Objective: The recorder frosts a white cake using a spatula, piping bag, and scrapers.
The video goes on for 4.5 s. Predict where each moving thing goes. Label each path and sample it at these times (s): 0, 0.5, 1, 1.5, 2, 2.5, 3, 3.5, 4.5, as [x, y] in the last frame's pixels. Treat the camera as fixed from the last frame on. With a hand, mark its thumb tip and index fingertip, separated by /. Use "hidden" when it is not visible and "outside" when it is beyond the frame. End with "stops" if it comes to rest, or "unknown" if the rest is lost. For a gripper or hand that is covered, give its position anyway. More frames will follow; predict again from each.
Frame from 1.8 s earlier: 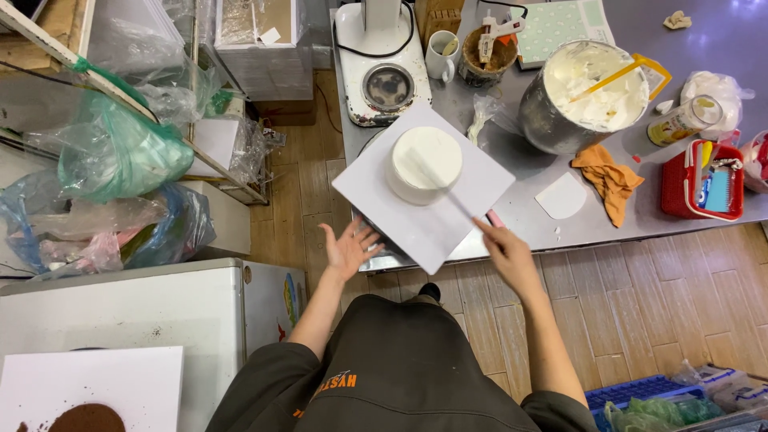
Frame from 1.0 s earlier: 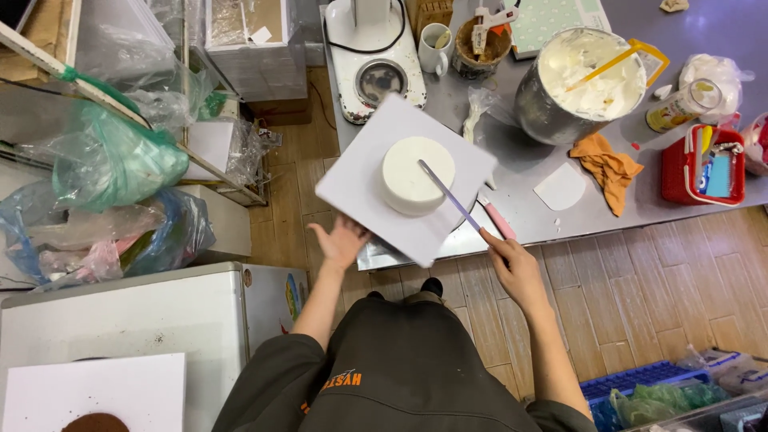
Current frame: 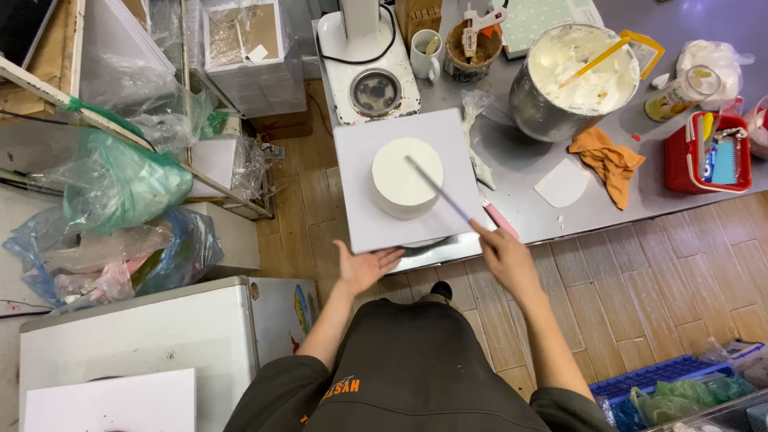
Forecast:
white cake on square board: [406, 179] [408, 181] [409, 176] [410, 181] [425, 167] stops
long metal spatula with wooden handle: [446, 198] [591, 129] [541, 206] [584, 184] stops
clear plastic piping bag: [475, 134] [475, 134] [475, 134] [475, 134] [510, 154] [626, 159] [659, 176] [634, 256] [631, 305]
left hand: [329, 239]/[384, 239] [341, 242]/[392, 240] [352, 242]/[399, 242] [406, 235]/[406, 234] [448, 241]/[448, 258] [642, 163]/[626, 157] [604, 189]/[608, 179] [584, 264]/[573, 261] [523, 292]/[552, 283]
right hand: [483, 240]/[473, 219] [570, 178]/[585, 154] [534, 246]/[543, 229] [491, 172]/[495, 157] [513, 175]/[500, 158] [607, 208]/[599, 188] [681, 214]/[662, 195] [640, 253]/[592, 240] [679, 269]/[647, 253]

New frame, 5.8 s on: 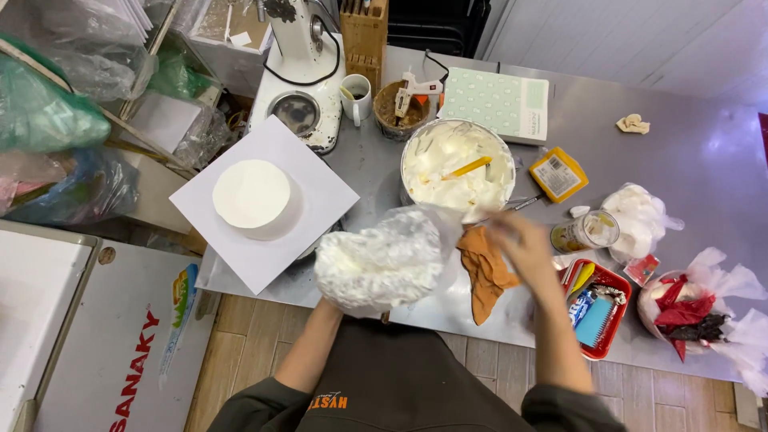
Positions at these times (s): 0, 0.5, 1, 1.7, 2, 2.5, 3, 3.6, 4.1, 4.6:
clear plastic piping bag: [382, 258] [350, 197] [376, 162] [368, 162] [364, 171] [397, 194] [404, 198] [408, 175] [385, 193] [367, 196]
yellow-handled spatula: [468, 168] [448, 167] [459, 172] [456, 161] [483, 158] [471, 188] [438, 192] [493, 167] [486, 148] hidden
left hand: [400, 278]/[394, 246] [394, 211]/[388, 184] [373, 169]/[377, 158] [354, 173]/[364, 157] [351, 176]/[349, 155] [399, 202]/[376, 157] [440, 226]/[407, 178] [430, 186]/[434, 178] [383, 197]/[370, 164] [364, 224]/[345, 183]
right hand: [490, 236]/[487, 214] [478, 159]/[480, 163] [489, 148]/[491, 149] [459, 155]/[467, 160] [508, 152]/[516, 152] [477, 181]/[496, 183] [440, 188]/[465, 185] [532, 152]/[551, 154] [510, 142]/[515, 124] [432, 162]/[431, 175]

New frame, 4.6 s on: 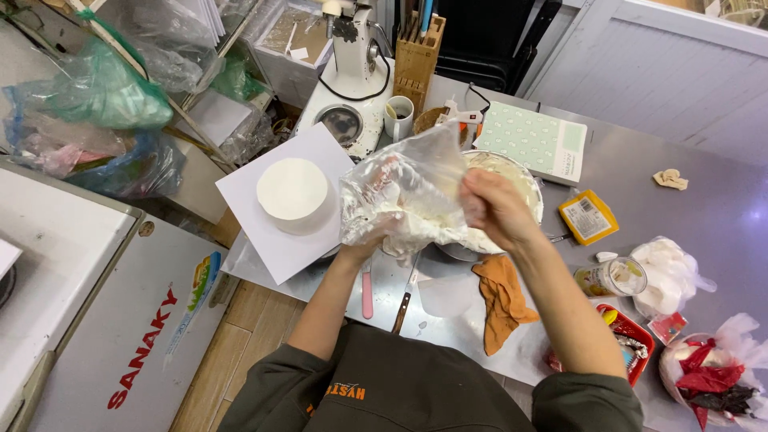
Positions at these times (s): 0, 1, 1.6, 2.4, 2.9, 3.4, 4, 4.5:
clear plastic piping bag: [406, 198] [501, 214] [491, 225] [485, 246] [542, 250] [614, 278] [590, 393] [540, 361]
orange cloth: [503, 300] [503, 300] [503, 300] [503, 300] [503, 300] [503, 300] [508, 308] [508, 321]
left hand: [399, 224]/[386, 185] [427, 216]/[416, 211] [457, 227]/[463, 210] [464, 285]/[470, 224] [425, 217]/[415, 181] [452, 241]/[454, 225] [512, 305]/[514, 302] [527, 299]/[533, 295]
right hand: [473, 175]/[470, 187] [513, 219]/[501, 199] [446, 236]/[449, 215] [516, 213]/[499, 235] [630, 246]/[587, 259] [686, 324]/[652, 302] outside/[611, 395] [563, 379]/[560, 365]

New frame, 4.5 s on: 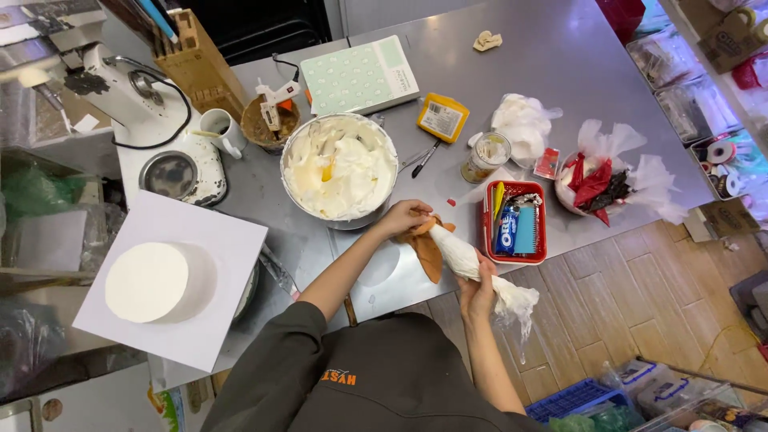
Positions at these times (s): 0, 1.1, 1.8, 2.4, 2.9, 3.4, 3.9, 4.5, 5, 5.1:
clear plastic piping bag: [466, 260] [498, 273] [475, 257] [338, 306] outside outside [123, 419] [96, 356] outside outside
orange cloth: [426, 246] [423, 230] [415, 227] stops
left hand: [428, 218]/[431, 211] [424, 232]/[424, 221] [417, 216]/[417, 218] [338, 354]/[311, 287] outside outside outside/[145, 402] [159, 415]/[122, 398] [64, 429]/[18, 403] outside
right hand: [485, 264]/[479, 253] [522, 283]/[515, 271] [520, 257]/[497, 249] [337, 284]/[310, 265] outside/[184, 426] outside [88, 425]/[59, 398] [66, 328]/outside outside outside

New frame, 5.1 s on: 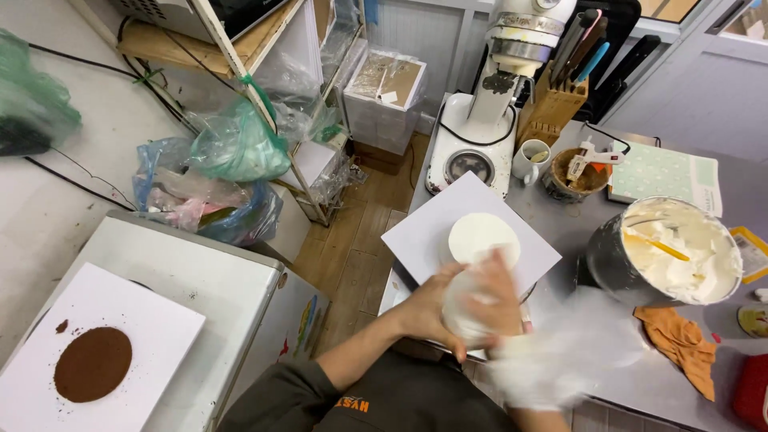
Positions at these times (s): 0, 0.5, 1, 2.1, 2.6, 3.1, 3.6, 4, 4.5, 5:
clear plastic piping bag: [498, 330] [468, 344] [488, 329] [473, 312] [505, 327] [506, 339] [504, 359] [558, 298] [532, 243] [528, 238]
left hand: [464, 350]/[481, 291] [437, 341]/[457, 295] [475, 375]/[478, 326] [468, 350]/[474, 300] [437, 345]/[472, 281] [476, 366]/[478, 313] [459, 365]/[467, 361] [433, 321]/[434, 337] [420, 296]/[432, 308] [415, 293]/[427, 305]
right hand: [517, 336]/[489, 285] [454, 317]/[432, 276] [518, 325]/[540, 269] [504, 308]/[494, 252] [597, 315]/[554, 332] [559, 322]/[528, 345] [505, 371]/[469, 302] [610, 281]/[573, 297] [562, 220]/[537, 239] [551, 211]/[532, 232]

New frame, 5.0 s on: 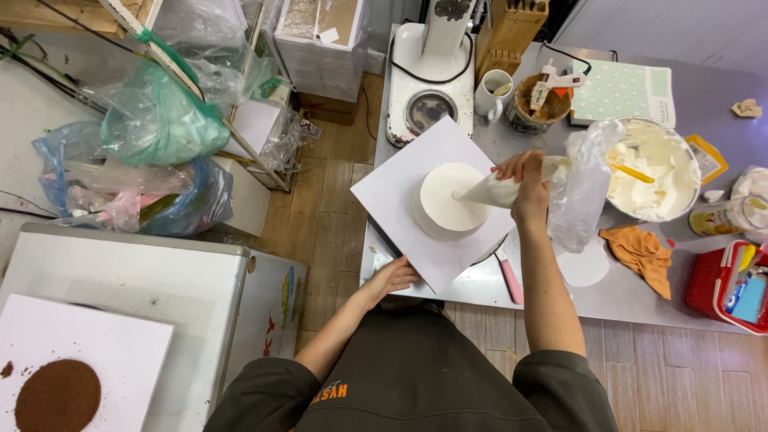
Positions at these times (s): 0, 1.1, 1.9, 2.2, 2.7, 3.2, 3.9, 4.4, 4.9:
white cake on square board: [450, 202] [450, 198] [453, 194] [446, 193] [451, 196] [448, 190] [452, 195] [463, 204] [485, 215]
clear plastic piping bag: [516, 186] [501, 171] [506, 162] [514, 190] [519, 141] [517, 193] [579, 151] [596, 338] [673, 292]
left hand: [402, 255]/[415, 262] [395, 253]/[411, 261] [394, 251]/[411, 260] [392, 252]/[409, 261] [394, 248]/[414, 257] [380, 233]/[402, 245] [348, 229]/[376, 229] [385, 237]/[410, 249] [374, 256]/[395, 254]
right hand: [539, 154]/[519, 178] [538, 139]/[523, 156] [588, 186]/[574, 190] [592, 186]/[580, 187] [594, 179]/[587, 177] [565, 140]/[564, 135] [610, 141]/[616, 131] [628, 348]/[612, 326] [632, 299]/[634, 300]

